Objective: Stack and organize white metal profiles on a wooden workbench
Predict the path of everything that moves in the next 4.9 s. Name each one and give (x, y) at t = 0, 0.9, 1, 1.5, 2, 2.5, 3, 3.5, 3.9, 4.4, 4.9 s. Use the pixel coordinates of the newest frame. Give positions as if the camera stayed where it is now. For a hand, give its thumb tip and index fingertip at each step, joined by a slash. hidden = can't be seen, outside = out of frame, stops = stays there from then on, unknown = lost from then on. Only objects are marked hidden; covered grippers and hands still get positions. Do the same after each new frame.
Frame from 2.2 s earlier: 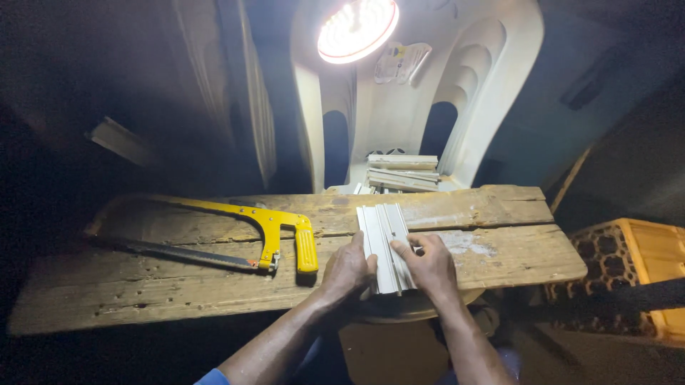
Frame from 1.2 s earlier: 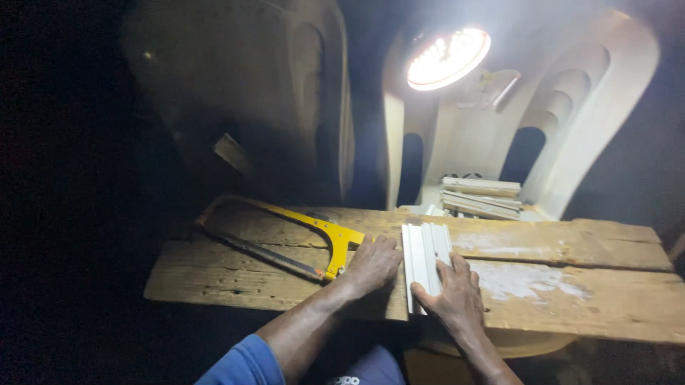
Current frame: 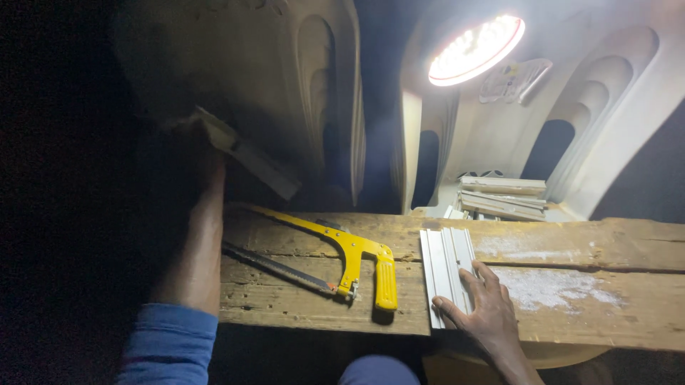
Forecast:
yellow hacksaw: (312, 251) (312, 251) (312, 251) (301, 249) (284, 261) (283, 267) (296, 255) stops
L-shaped white corner profile: (244, 153) (432, 226) (446, 236) (497, 231) (487, 233) (393, 231) stops
left hand: (222, 124)/(200, 115) (365, 206)/(379, 190) (380, 205)/(388, 205) (372, 270)/(363, 254) (318, 309)/(312, 293) (374, 261)/(360, 264) (465, 233)/(459, 220) (488, 213)/(499, 179) (509, 218)/(502, 178) (496, 214)/(498, 184) (510, 210)/(510, 178)
right hand: (439, 300)/(462, 272) (439, 309)/(446, 296) (447, 309)/(468, 325) (513, 310)/(514, 315) (505, 304)/(510, 308) (399, 283)/(413, 287) (508, 307)/(502, 303) (551, 338)/(543, 338) stops

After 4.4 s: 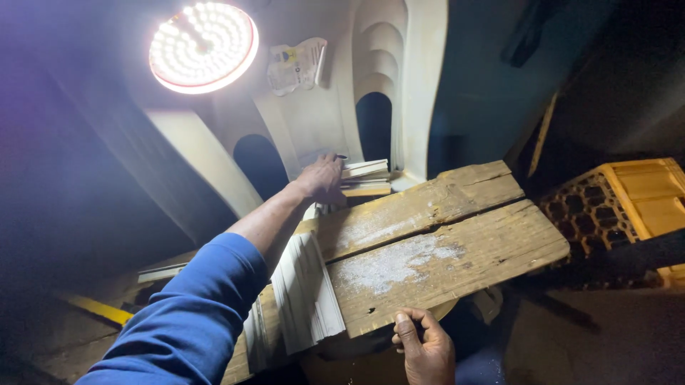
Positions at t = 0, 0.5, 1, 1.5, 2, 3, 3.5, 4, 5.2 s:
flat white profile: hidden hidden (360, 172) (355, 201) (375, 305) (345, 278) (338, 271) (332, 278) hidden
white channel profile: (361, 169) (362, 167) (363, 168) (364, 185) (385, 270) (401, 280) (416, 275) (404, 281) (314, 273)
white grooved profile: hidden hidden hidden hidden hidden hidden (433, 273) (415, 277) (339, 267)
left hand: (342, 202)/(339, 171) (352, 195)/(346, 162) (346, 182)/(338, 172) (369, 224)/(354, 212) (390, 313)/(387, 313) (363, 326)/(382, 309) (383, 322)/(369, 309) (368, 323)/(361, 316) (306, 308)/(287, 290)
right hand: (401, 316)/(398, 315) (399, 316)/(397, 313) (399, 315)/(397, 313) (407, 303)/(412, 284) (402, 286)/(396, 280) (404, 277)/(404, 258) (424, 268)/(422, 264) (396, 291)/(403, 263) (327, 271)/(342, 256)

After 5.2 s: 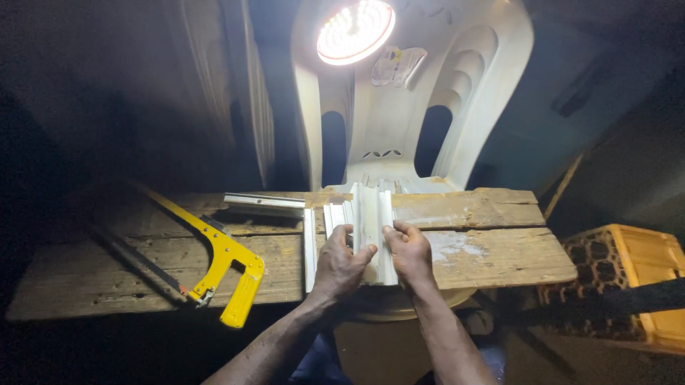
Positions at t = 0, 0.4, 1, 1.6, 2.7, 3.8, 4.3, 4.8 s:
white channel profile: (366, 233) (342, 226) (339, 230) (343, 227) (336, 226) stops
white grooved profile: (385, 235) (369, 239) (366, 242) (368, 243) (368, 222) stops
long white profile: hidden hidden hidden hidden (392, 174) (404, 173) (401, 176) (406, 178)
left hand: (374, 245)/(356, 232) (347, 237)/(328, 208) (336, 247)/(333, 239) (360, 235)/(350, 218) (398, 277)/(382, 230) stops
right hand: (385, 228)/(395, 223) (375, 227)/(383, 226) (374, 230)/(379, 225) (398, 220)/(404, 219) (378, 179)/(403, 181) (394, 159)/(421, 172) (396, 165)/(417, 171) (344, 180)/(368, 192)

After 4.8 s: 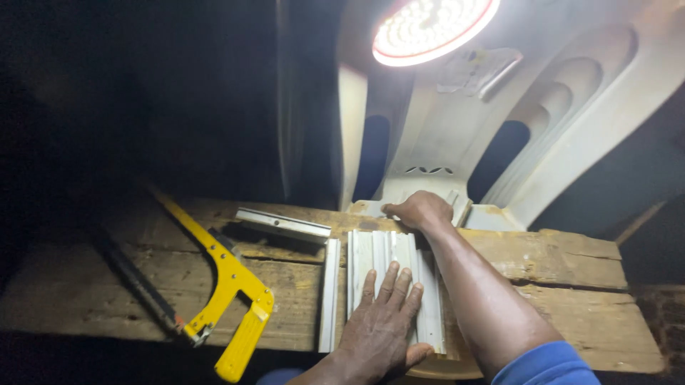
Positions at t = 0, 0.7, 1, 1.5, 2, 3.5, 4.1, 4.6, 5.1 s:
bunch of short white profiles: (412, 214) (411, 195) (415, 197) (410, 197) (443, 187) (456, 309) (451, 313) (447, 305) (456, 299)
left hand: (430, 351)/(420, 284) (431, 351)/(419, 284) (430, 352)/(419, 285) (429, 352)/(419, 286) (431, 349)/(421, 283) (417, 357)/(428, 309) (412, 359)/(428, 313) (428, 370)/(428, 305) (453, 223)/(435, 205)
right hand: (380, 206)/(408, 222) (422, 178)/(422, 204) (407, 181)/(433, 194) (413, 179)/(416, 195) (449, 170)/(448, 179) (458, 309)/(467, 303) (450, 305)/(454, 291) (461, 276)/(470, 271) (539, 334)/(545, 333)

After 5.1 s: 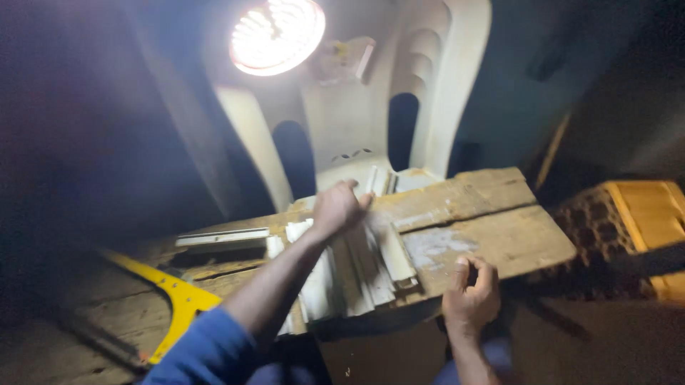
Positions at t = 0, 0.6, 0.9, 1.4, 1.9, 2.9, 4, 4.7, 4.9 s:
long white profile: (379, 182) (369, 180) (366, 175) (367, 171) (384, 160) (439, 249) (432, 261) (315, 268) (306, 274)
left hand: (371, 194)/(356, 185) (376, 185)/(369, 196) (380, 179)/(357, 186) (377, 168)/(375, 167) (406, 155)/(402, 152) (438, 245)/(432, 250) (398, 266)/(396, 254) (289, 232)/(289, 228) (283, 227)/(288, 225)
right hand: (464, 263)/(469, 260) (439, 308)/(464, 295) (442, 306)/(466, 295) (454, 303)/(474, 297) (459, 304)/(480, 297) (445, 272)/(446, 258) (433, 285)/(433, 274) (305, 294)/(336, 278) (300, 290)/(329, 261)

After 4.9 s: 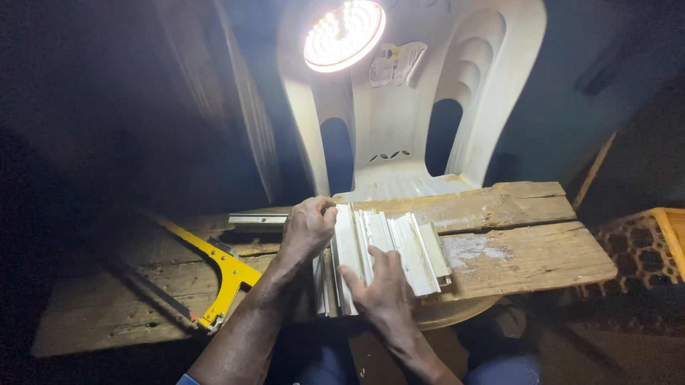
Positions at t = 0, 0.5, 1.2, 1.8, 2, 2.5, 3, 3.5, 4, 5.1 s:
long white profile: (348, 257) (349, 272) stops
short off-white profile: hidden hidden hidden hidden (389, 193) (423, 144) (417, 240) (413, 254) stops
left hand: (333, 209)/(336, 209) (385, 183)/(363, 186) (392, 197)/(374, 199) (395, 201)/(381, 204) (389, 183)/(379, 182) (416, 123)/(401, 128) (405, 197)/(390, 201) (376, 213)/(392, 220) (402, 185)/(371, 201) (408, 186)/(395, 217)
right hand: (343, 269)/(370, 247) (468, 259)/(470, 258) (467, 257)/(468, 256) (469, 254)/(469, 255) (468, 256)/(467, 255) (474, 246)/(478, 245) (410, 271)/(437, 246) (412, 279)/(430, 263) (471, 285)/(474, 280) (410, 331)/(411, 319)

